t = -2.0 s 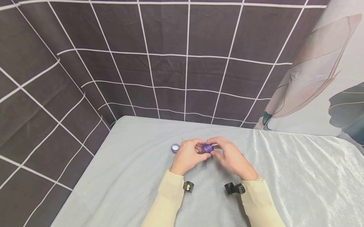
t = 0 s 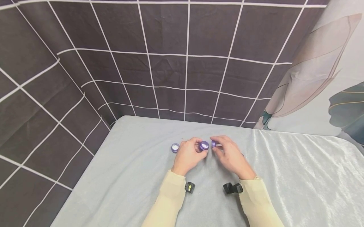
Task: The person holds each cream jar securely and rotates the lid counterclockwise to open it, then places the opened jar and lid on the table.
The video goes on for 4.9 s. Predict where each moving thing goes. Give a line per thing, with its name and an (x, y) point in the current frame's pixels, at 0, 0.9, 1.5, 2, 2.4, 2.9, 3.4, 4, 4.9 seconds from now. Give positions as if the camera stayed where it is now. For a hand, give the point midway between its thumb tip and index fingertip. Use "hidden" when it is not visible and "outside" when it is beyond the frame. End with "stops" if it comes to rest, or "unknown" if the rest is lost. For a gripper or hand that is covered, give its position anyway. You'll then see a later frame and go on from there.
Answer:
purple jar lid with white liner: (214, 144) (210, 147) (211, 150) stops
right hand: (215, 143) (213, 146) (213, 148) (213, 149) stops

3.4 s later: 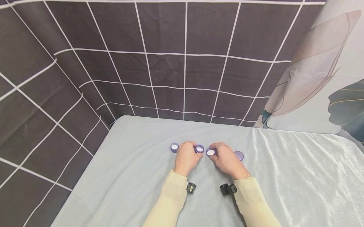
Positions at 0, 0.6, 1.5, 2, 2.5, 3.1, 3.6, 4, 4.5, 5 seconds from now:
left hand: (202, 151) (201, 151) (201, 149) (200, 143) (203, 140) (215, 144) (226, 150) (232, 154) (237, 157) (240, 157)
right hand: (214, 152) (213, 153) (213, 151) (214, 147) (221, 145) (232, 145) (241, 147) (242, 149) (241, 151) (241, 152)

